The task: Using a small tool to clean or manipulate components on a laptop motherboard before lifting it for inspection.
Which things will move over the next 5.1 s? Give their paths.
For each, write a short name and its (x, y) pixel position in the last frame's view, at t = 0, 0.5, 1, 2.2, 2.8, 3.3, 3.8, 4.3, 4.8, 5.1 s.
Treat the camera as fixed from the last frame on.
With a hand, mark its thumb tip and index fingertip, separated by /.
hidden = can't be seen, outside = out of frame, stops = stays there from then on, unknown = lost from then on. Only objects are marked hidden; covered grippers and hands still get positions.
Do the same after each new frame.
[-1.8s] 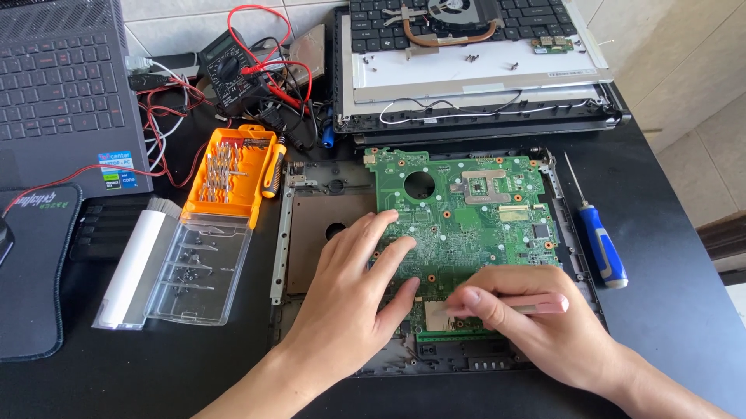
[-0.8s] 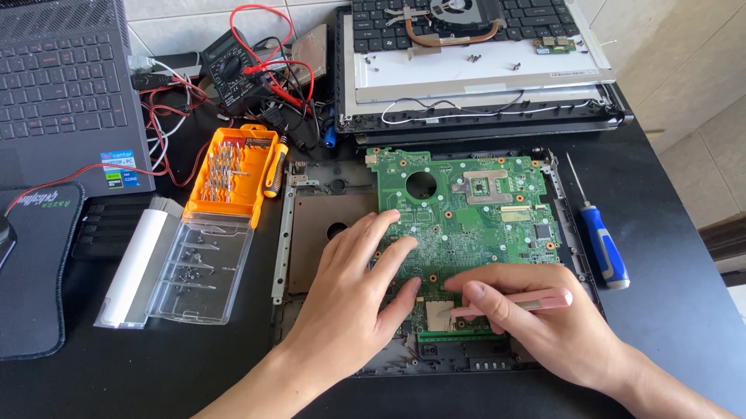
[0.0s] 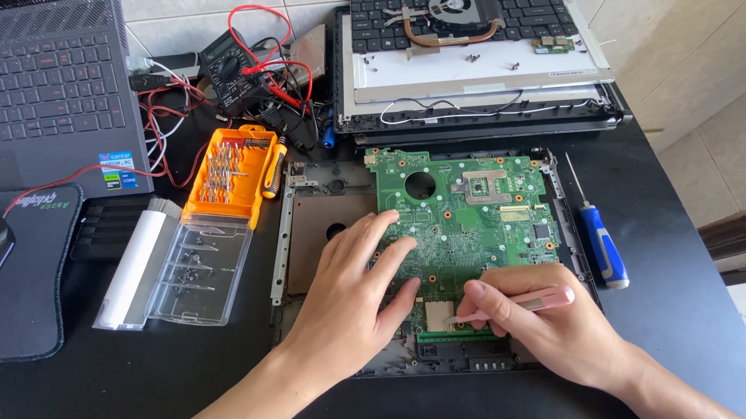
right hand: (468, 285)/(465, 327) (472, 286)/(450, 292) (476, 278)/(450, 261) (480, 278)/(471, 312) (477, 276)/(485, 321) (482, 276)/(474, 309) (482, 274)/(464, 293) (483, 272)/(458, 269) (482, 271)/(458, 274) (486, 272)/(474, 309)

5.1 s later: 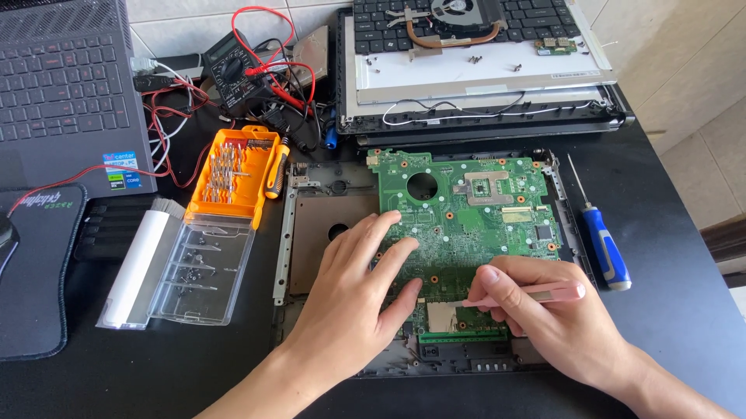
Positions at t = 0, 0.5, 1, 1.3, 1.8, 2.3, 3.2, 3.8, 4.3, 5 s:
small pink brush tool: (523, 296) (523, 294) (523, 299) (524, 298) (524, 297) (521, 305) (521, 308) (519, 311) (523, 301) (522, 303)
right hand: (487, 272)/(475, 310) (487, 268)/(474, 305) (485, 272)/(480, 316) (486, 271)/(478, 312) (486, 270)/(477, 312) (479, 278)/(474, 321) (476, 281)/(484, 332) (476, 283)/(484, 335) (484, 276)/(469, 315) (481, 278)/(469, 317)

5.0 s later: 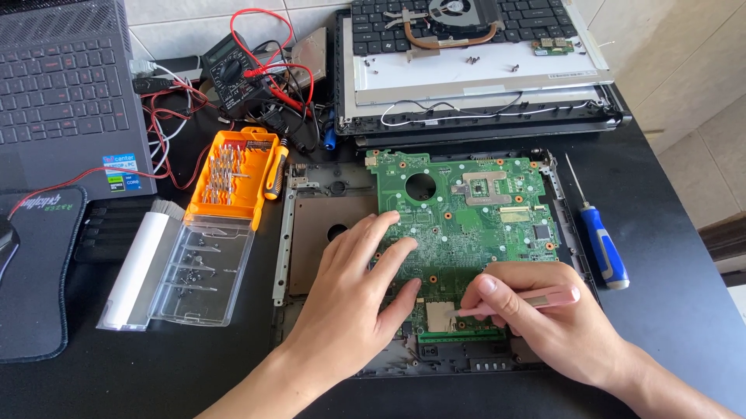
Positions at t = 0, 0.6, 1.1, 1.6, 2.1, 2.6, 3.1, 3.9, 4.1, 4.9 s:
small pink brush tool: (520, 303) (514, 315) (515, 317) (517, 311) (516, 312) (512, 319) (513, 315) (511, 317) (512, 312) (492, 311)
left hand: (417, 280)/(413, 246) (417, 280)/(413, 246) (416, 281)/(414, 245) (417, 279)/(413, 246) (418, 280)/(414, 247) (416, 281)/(414, 245) (417, 281)/(414, 245) (417, 281)/(414, 245) (406, 272)/(413, 246) (403, 270)/(412, 246)
right hand: (480, 279)/(468, 317) (467, 297)/(462, 336) (469, 296)/(470, 343) (472, 292)/(464, 330) (469, 298)/(456, 324) (465, 306)/(463, 341) (466, 308)/(456, 330) (463, 320)/(455, 332) (461, 307)/(455, 325) (459, 312)/(435, 300)

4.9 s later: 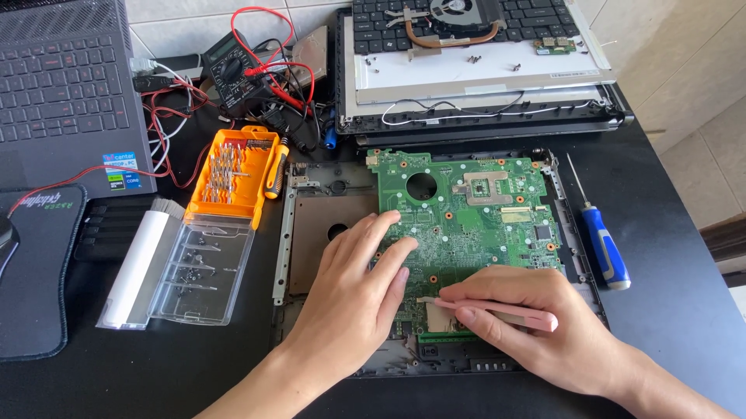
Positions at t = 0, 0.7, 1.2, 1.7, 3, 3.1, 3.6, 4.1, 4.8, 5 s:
small pink brush tool: (492, 311) (491, 310) (492, 312) (488, 326) (477, 340) stops
right hand: (459, 312)/(435, 299) (460, 315)/(436, 299) (459, 314)/(435, 304) (454, 328)/(430, 318) (444, 343)/(422, 330) (446, 341)/(423, 332) (445, 341)/(419, 320) (444, 349)/(420, 328) (448, 334)/(424, 321) (446, 343)/(426, 334)

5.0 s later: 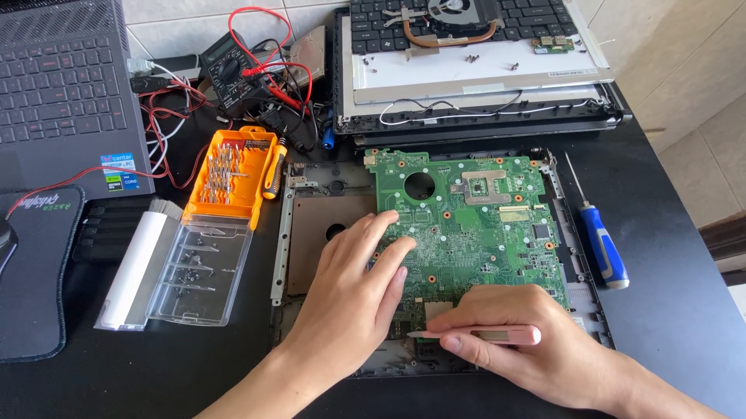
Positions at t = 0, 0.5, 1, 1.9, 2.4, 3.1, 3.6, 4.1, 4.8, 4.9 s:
small pink brush tool: (477, 335) (475, 334) (458, 336) (454, 345) (454, 339) (458, 340) (459, 340) (460, 339) (499, 284) (547, 241)
left hand: (401, 271)/(410, 246) (400, 270)/(409, 247) (393, 267)/(408, 245) (381, 269)/(408, 246) (383, 268)/(408, 246) (389, 269)/(409, 246) (391, 267)/(409, 246) (391, 267)/(409, 245) (397, 266)/(398, 232) (393, 266)/(398, 234)
right hand: (444, 342)/(424, 334) (445, 346)/(423, 331) (444, 344)/(410, 324) (442, 362)/(409, 338) (443, 357)/(405, 327) (442, 354)/(413, 323) (444, 357)/(417, 333) (444, 353)/(418, 329) (472, 292)/(444, 262) (523, 242)/(504, 212)

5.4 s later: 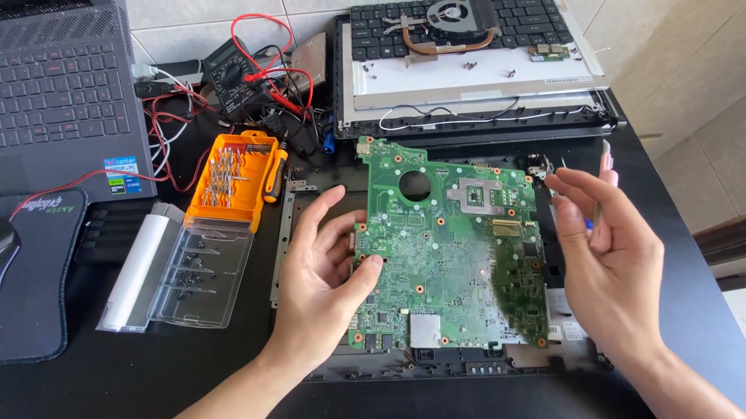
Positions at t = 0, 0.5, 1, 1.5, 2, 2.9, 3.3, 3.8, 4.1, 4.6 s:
small pink brush tool: (604, 196) (587, 200) (583, 201) (587, 216) (617, 218) (585, 206) (594, 208) (583, 224) (604, 201) (590, 197)
green laptop motherboard: (452, 248) (447, 269) (443, 290) (424, 201) (474, 198) (480, 230) (477, 248) (477, 285) (445, 242) (433, 230)
left hand: (378, 262)/(345, 192) (362, 248)/(366, 200) (353, 240)/(334, 278) (329, 236)/(324, 252) (371, 267)/(392, 249) (392, 267)/(353, 309) (352, 240)/(373, 253) (372, 248)/(378, 281) (332, 225)/(350, 232) (341, 230)/(339, 258)
right hand: (566, 204)/(556, 180) (542, 218)/(544, 180) (543, 217)/(537, 182) (574, 206)/(570, 173) (571, 206)/(576, 187) (555, 206)/(552, 185) (564, 203)/(549, 176) (550, 228)/(528, 201) (609, 175)/(578, 174) (542, 219)/(550, 177)

